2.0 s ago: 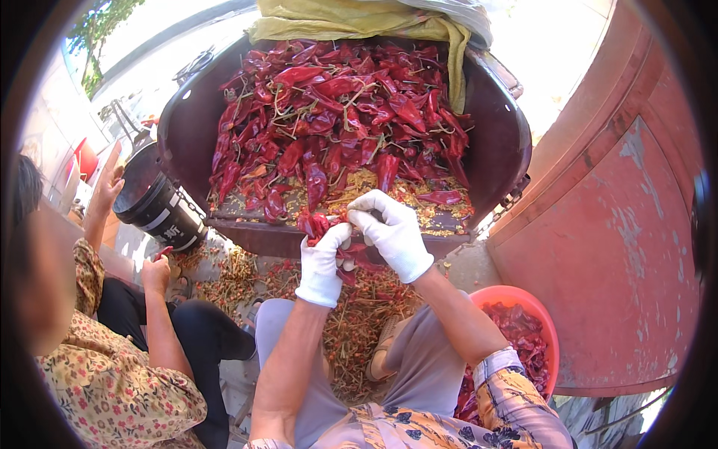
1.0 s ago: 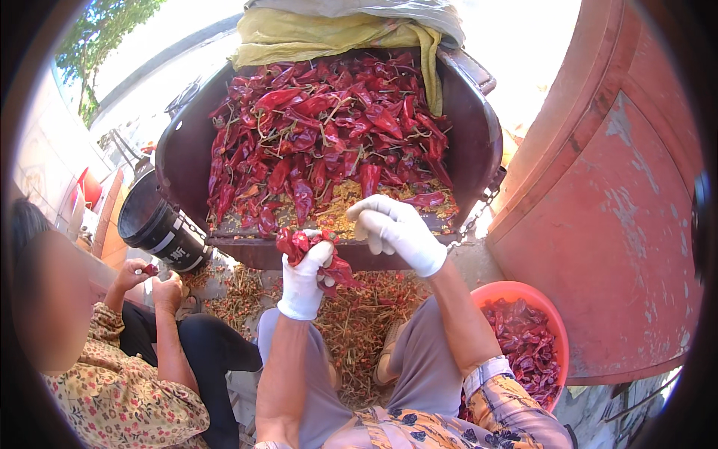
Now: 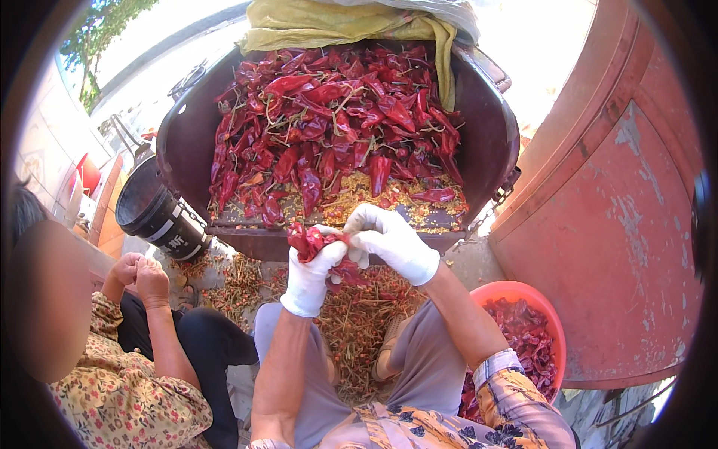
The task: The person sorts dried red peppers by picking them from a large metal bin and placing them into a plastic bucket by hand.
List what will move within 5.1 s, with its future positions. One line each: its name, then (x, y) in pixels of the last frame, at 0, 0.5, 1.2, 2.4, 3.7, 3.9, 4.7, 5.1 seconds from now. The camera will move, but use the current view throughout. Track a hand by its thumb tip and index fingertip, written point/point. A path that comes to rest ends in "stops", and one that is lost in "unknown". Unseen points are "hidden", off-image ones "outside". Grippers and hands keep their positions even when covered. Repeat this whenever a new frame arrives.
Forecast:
bunch of dried red peppers: (320, 247) (322, 245) (561, 317) hidden hidden hidden hidden hidden
bunch of dried red peppers: hidden hidden hidden (322, 202) (360, 216) (358, 218) (353, 215) (313, 214)
left hand: (342, 242)/(340, 235) (335, 236)/(335, 232) (556, 347)/(554, 292) (325, 179)/(343, 184) (379, 217)/(377, 210) (376, 219)/(372, 211) (371, 217)/(371, 219) (335, 201)/(329, 208)
right hand: (357, 237)/(350, 238) (365, 237)/(348, 229) (330, 289)/(329, 278) (410, 170)/(414, 166) (387, 205)/(377, 195) (382, 208)/(372, 198) (386, 198)/(374, 193) (373, 226)/(370, 230)

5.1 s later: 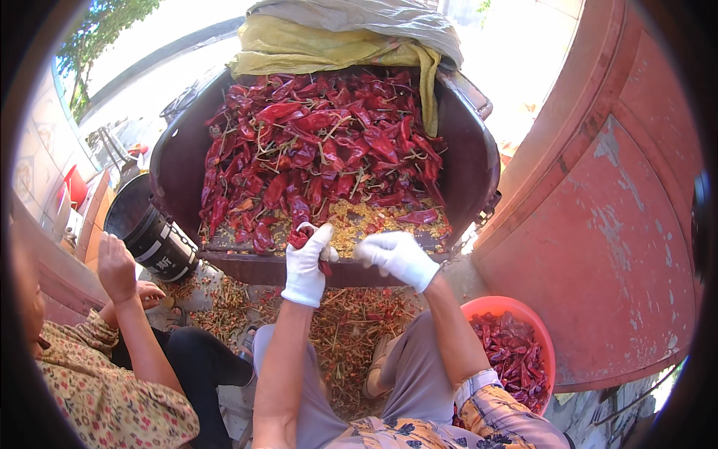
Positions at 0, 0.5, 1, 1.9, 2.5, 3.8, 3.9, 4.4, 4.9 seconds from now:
bunch of dried red peppers: (305, 239) (316, 238) (328, 229) (340, 230) (334, 234) (325, 230) (313, 235) (305, 237) (318, 233)
left hand: (326, 227)/(320, 233) (332, 220)/(339, 217) (344, 214)/(348, 217) (360, 223)/(361, 231) (356, 232)/(354, 230) (344, 229)/(339, 221) (336, 226)/(330, 226) (315, 217)/(320, 220) (338, 224)/(327, 203)
right hand: (362, 250)/(359, 254) (389, 201)/(390, 193) (363, 219)/(360, 209) (376, 204)/(369, 211) (362, 230)/(362, 226) (389, 209)/(384, 204) (381, 210)/(381, 198) (353, 230)/(360, 217) (371, 214)/(370, 205)

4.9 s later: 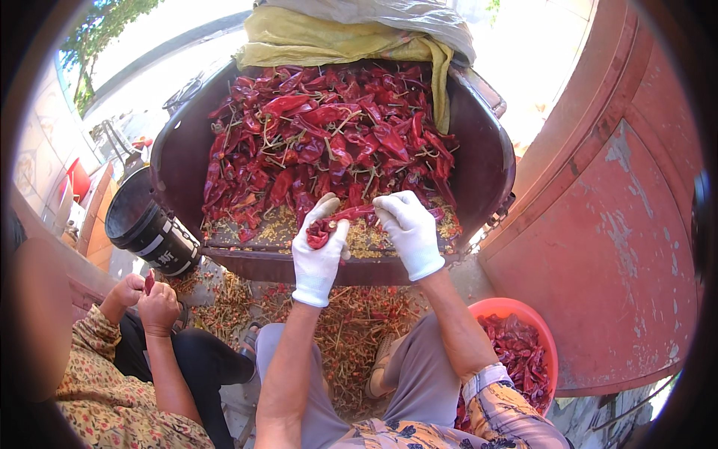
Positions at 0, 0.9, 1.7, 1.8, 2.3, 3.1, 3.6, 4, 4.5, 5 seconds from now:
bunch of dried red peppers: (323, 231) (339, 236) (331, 241) (326, 240) (315, 239) (322, 245) (320, 242) (324, 248) (308, 233) (299, 233)
left hand: (344, 222)/(333, 200) (364, 233)/(365, 225) (355, 236)/(351, 228) (354, 236)/(351, 228) (342, 233)/(341, 221) (351, 243)/(348, 232) (345, 238)/(345, 229) (350, 244)/(348, 234) (337, 235)/(322, 216) (310, 217)/(322, 219)
right hand: (378, 212)/(378, 203) (382, 206)/(372, 204) (366, 226)/(366, 222) (367, 226)/(361, 230) (376, 223)/(366, 222) (362, 237)/(358, 236) (365, 240)/(357, 233) (365, 238)/(357, 235) (375, 217)/(374, 208) (353, 211)/(364, 204)

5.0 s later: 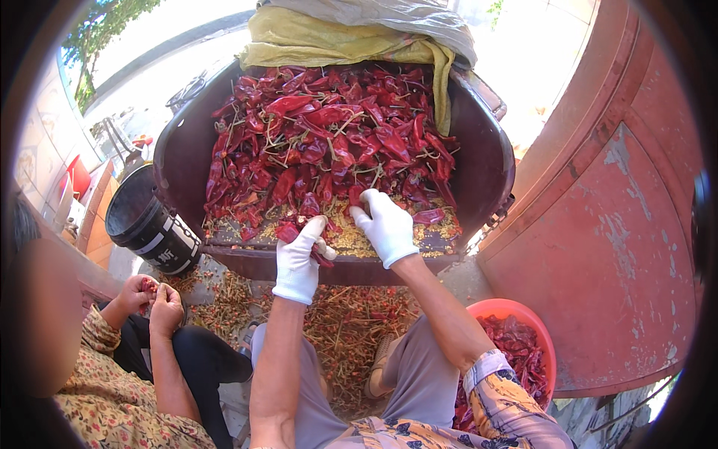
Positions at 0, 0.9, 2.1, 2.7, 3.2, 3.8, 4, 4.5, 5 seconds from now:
bunch of dried red peppers: (301, 232) (322, 229) (318, 238) (325, 231) (333, 237) (297, 228) (277, 235) (299, 239) (273, 243)
left hand: (312, 216)/(324, 219) (348, 231)/(345, 217) (317, 221)/(328, 218) (348, 231)/(347, 223) (358, 235)/(353, 229) (314, 220)/(311, 217) (279, 214)/(282, 223) (306, 221)/(315, 211) (275, 218)/(276, 222)
right hand: (355, 211)/(365, 204) (359, 219)/(354, 210) (374, 208)/(391, 199) (357, 226)/(353, 227) (363, 226)/(363, 220) (409, 206)/(404, 218) (387, 222)/(389, 228) (386, 211)/(387, 207) (333, 231)/(337, 211)

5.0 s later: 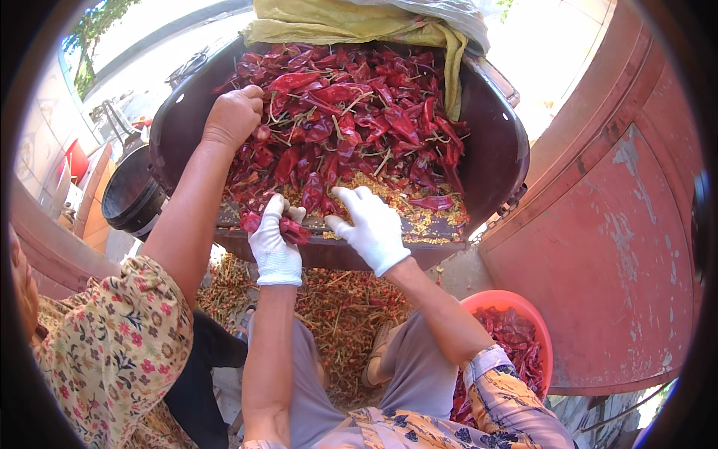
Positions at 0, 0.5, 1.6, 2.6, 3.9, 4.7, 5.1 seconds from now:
bunch of dried red peppers: (274, 224) (312, 216) (294, 211) (331, 218) (327, 223) (278, 209) (284, 207)
left hand: (276, 199)/(278, 203) (328, 208)/(328, 195) (302, 193)/(298, 189) (347, 217)/(339, 203) (346, 225)/(342, 213) (288, 193)/(285, 192) (294, 191)/(291, 187)
right hand: (337, 214)/(342, 193) (360, 201)/(358, 187) (337, 196)/(348, 182) (359, 211)/(356, 199) (400, 180)/(398, 186) (359, 183)/(355, 175) (348, 186)/(349, 168)

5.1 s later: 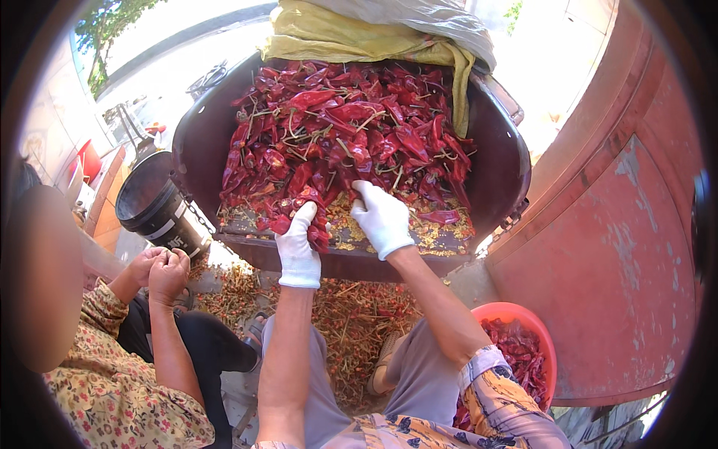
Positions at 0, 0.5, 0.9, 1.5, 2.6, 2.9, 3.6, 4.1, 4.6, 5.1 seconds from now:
bunch of dried red peppers: (298, 219) (347, 232) (331, 231) (347, 232) (344, 239) (407, 225) hidden hidden hidden hidden
small dried red pepper: hidden hidden hidden hidden hidden hidden hidden hidden (390, 184) (365, 215)
left hand: (308, 204)/(305, 201) (361, 240)/(352, 226) (345, 227)/(348, 219) (368, 233)/(361, 204) (358, 243)/(360, 223) (429, 238)/(427, 210) (383, 218)/(392, 212) (364, 223)/(370, 221) (369, 220)/(355, 193) (376, 222)/(373, 205)
right hand: (358, 201)/(359, 183) (384, 213)/(372, 204) (376, 219)/(363, 205) (375, 207)/(377, 201) (402, 192)/(394, 188) (334, 252)/(322, 246) (385, 219)/(378, 214) (426, 192)/(429, 178) (411, 192)/(406, 196) (386, 206)/(380, 204)

